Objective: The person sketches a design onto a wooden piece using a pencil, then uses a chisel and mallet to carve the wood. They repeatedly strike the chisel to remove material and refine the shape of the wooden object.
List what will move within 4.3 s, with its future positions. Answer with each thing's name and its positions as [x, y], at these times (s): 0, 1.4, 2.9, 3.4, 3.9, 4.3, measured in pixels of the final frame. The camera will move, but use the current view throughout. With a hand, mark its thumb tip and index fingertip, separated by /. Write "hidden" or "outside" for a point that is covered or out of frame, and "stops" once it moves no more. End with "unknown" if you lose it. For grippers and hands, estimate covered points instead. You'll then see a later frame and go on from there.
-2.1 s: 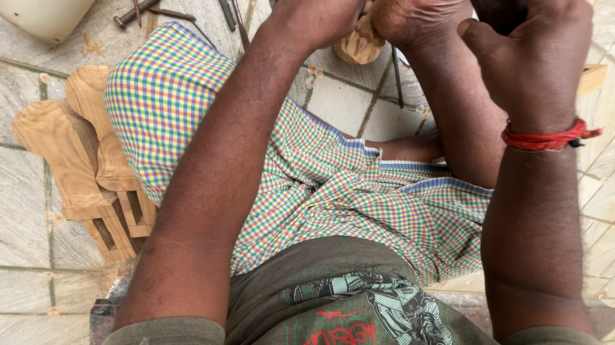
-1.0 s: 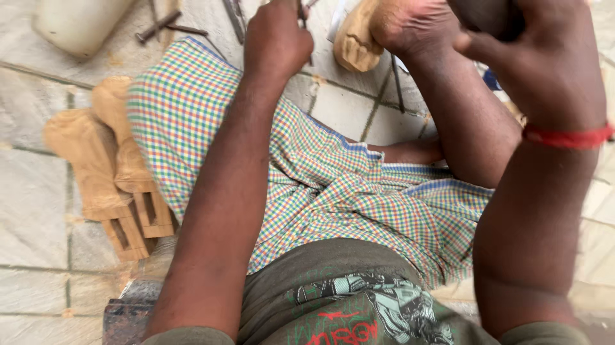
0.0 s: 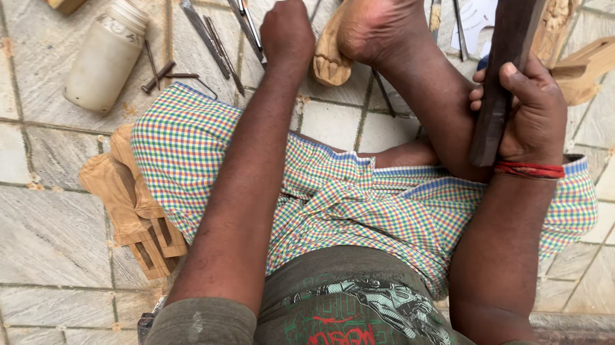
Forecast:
dark wooden mallet: [504, 72] [414, 72] [387, 75] [363, 67] [348, 69] [400, 74]
metal carving chisel: hidden [342, 37] [340, 47] [341, 59] [340, 55] [338, 52]
left hand: [299, 19]/[300, 23] [331, 48]/[337, 43] [333, 54]/[336, 51] [332, 55]/[348, 51] [332, 58]/[350, 58] [330, 52]/[336, 52]
right hand: [506, 72]/[503, 61] [405, 111]/[436, 53] [386, 114]/[416, 79] [379, 115]/[394, 80] [374, 121]/[386, 87] [389, 119]/[429, 90]

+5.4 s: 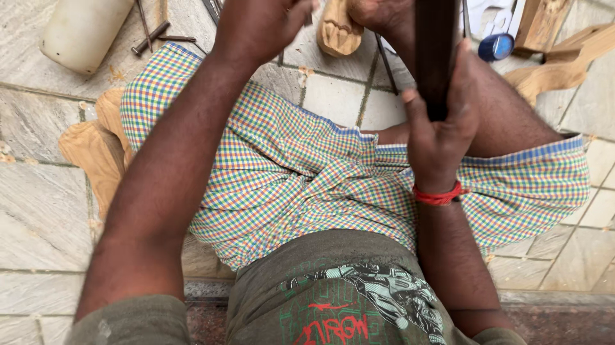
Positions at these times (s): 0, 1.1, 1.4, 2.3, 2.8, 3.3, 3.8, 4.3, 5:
dark wooden mallet: [436, 53] [355, 10] [352, 14] [354, 21] [347, 21] [345, 27] [357, 38] [486, 38] [358, 21]
left hand: [312, 7]/[301, 6] [309, 26]/[293, 34] [302, 28]/[290, 36] [303, 35]/[291, 40] [306, 37]/[295, 42] [303, 46]/[298, 32] [305, 45]/[301, 34] [295, 35]/[291, 33] [311, 39]/[302, 37]
right hand: [400, 94]/[452, 55] [401, 52]/[412, 8] [403, 44]/[391, 6] [395, 55]/[387, 13] [393, 55]/[389, 19] [387, 51]/[376, 23] [394, 56]/[384, 33] [459, 51]/[480, 39] [420, 64]/[427, 35]

